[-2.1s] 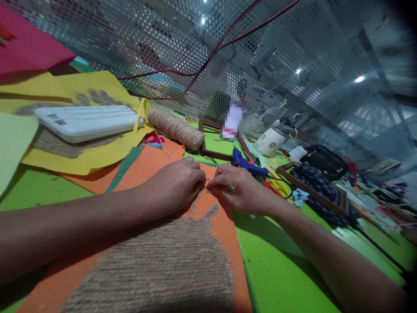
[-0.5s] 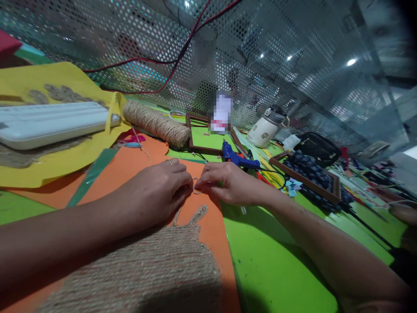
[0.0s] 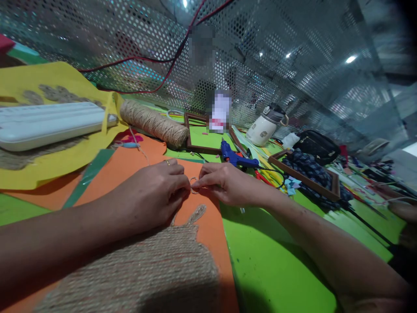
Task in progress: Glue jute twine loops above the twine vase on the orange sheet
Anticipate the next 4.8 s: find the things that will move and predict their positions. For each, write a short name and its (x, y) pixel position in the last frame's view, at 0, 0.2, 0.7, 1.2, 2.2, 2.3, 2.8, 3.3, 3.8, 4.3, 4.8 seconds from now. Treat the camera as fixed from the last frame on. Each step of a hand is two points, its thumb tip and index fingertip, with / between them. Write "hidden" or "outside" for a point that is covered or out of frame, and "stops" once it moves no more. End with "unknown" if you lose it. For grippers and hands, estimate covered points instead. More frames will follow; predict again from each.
left hand: (189, 190)/(181, 201) (189, 190)/(183, 202) (185, 192)/(176, 206) (181, 194)/(172, 205) (186, 197)/(188, 199) (186, 197)/(188, 201) (183, 196)/(184, 202) (183, 195)/(184, 203) (182, 196)/(186, 203) (183, 200)/(178, 212) (181, 201)/(183, 208)
right hand: (197, 191)/(192, 195) (201, 185)/(192, 190) (207, 187)/(194, 188) (206, 188)/(197, 193) (206, 195)/(194, 197) (205, 197)/(195, 197) (203, 198)/(192, 194) (198, 196)/(190, 194) (203, 193)/(195, 189) (200, 195)/(193, 195) (223, 167)/(228, 170)

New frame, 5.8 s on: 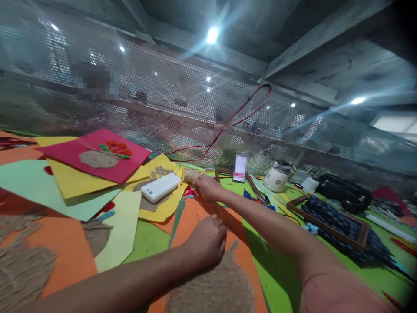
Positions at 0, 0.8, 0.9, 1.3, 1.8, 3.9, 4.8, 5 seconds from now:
jute twine spool: (194, 178) (195, 160) (197, 157) (230, 132) (212, 154) (198, 170) stops
loose jute twine strand: hidden (207, 209) (207, 208) (216, 211) (214, 211) (216, 209) (219, 219) (219, 219)
left hand: (223, 237)/(223, 241) (223, 244)/(221, 244) (223, 244)/(221, 244) (220, 241)/(220, 245) (220, 242)/(219, 245) (221, 235)/(222, 241) (217, 230)/(211, 237) (219, 242)/(218, 252)
right hand: (196, 192)/(193, 189) (195, 172)/(194, 153) (201, 170)/(195, 149) (242, 136)/(228, 117) (213, 160)/(200, 155) (345, 260)/(321, 249) (260, 222)/(270, 231) (263, 222)/(271, 232)

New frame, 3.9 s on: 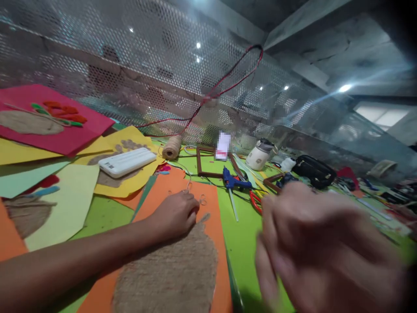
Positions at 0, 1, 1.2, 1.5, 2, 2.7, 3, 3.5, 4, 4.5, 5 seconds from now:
blue hot glue gun: (233, 181) (233, 181) (233, 181) (233, 181) (233, 181) (233, 181) (229, 178) (232, 177) (235, 189) (226, 198) (223, 197)
loose jute twine strand: (189, 185) (190, 195) stops
left hand: (191, 210)/(193, 216) (185, 205)/(179, 212) (185, 216)/(184, 226) (190, 217)/(191, 224) (188, 221)/(191, 225) (187, 219)/(191, 223) (187, 219)/(189, 224) (187, 220)/(188, 225) (187, 220)/(192, 223) stops
right hand: (296, 230)/(274, 219) (232, 197)/(240, 205) (234, 197)/(241, 206) (239, 190)/(239, 195) (239, 180)/(236, 180) (237, 185)/(235, 185) (232, 181)/(236, 179) (236, 181)/(233, 177) (238, 195)/(238, 204) (227, 200)/(228, 213) (223, 198)/(224, 210)

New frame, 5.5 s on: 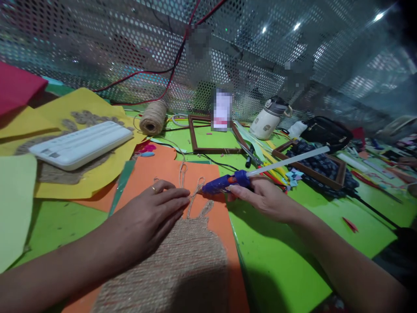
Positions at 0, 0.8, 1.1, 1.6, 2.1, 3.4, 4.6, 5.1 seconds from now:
blue hot glue gun: (227, 183) (222, 180) (222, 184) (222, 184) (219, 188) (218, 188) (223, 186) (223, 185)
left hand: (182, 213)/(195, 205) (182, 212)/(192, 196) (183, 210)/(192, 196) (183, 212)/(192, 198) stops
right hand: (227, 188)/(228, 198) (227, 185)/(230, 199) (226, 191)/(219, 198) (227, 191)/(220, 198) (227, 195)/(231, 205) (228, 195)/(232, 209) (231, 193)/(237, 202) (229, 193)/(228, 196)

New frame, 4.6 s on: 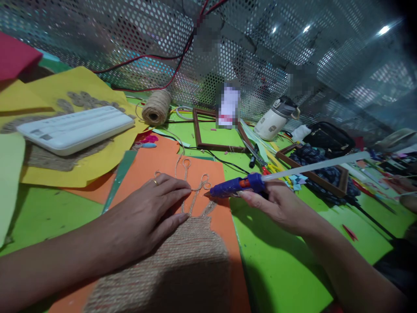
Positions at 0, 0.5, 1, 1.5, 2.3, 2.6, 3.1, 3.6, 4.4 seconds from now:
blue hot glue gun: (237, 185) (237, 184) (236, 183) (240, 180) (238, 185) (241, 184) (235, 186) (236, 191) (245, 178)
right hand: (239, 193)/(243, 203) (236, 193)/(233, 196) (236, 192)/(231, 190) (243, 187)/(248, 200) (240, 193)/(245, 201) (245, 193)/(255, 205) (236, 195)/(235, 200) (238, 199)/(242, 208) (246, 188)/(250, 198)

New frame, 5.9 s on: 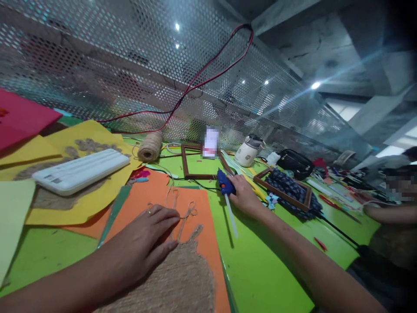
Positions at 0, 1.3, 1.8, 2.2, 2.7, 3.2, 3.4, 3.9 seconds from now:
loose jute twine strand: (179, 216) (179, 189) (194, 193) (201, 200) (212, 212) (218, 209) (217, 209) (209, 207)
left hand: (176, 242)/(182, 223) (172, 238)/(181, 217) (176, 244)/(185, 230) (166, 224)/(168, 227) (187, 226)/(189, 232) (185, 225)/(189, 230) (186, 224)/(190, 228) (188, 222)/(188, 230)
right hand: (228, 191)/(224, 176) (164, 172)/(169, 167) (182, 179)/(186, 181) (193, 186)/(197, 190) (203, 195)/(211, 199) (214, 190)/(218, 194) (214, 189)/(218, 197) (217, 191)/(217, 194)

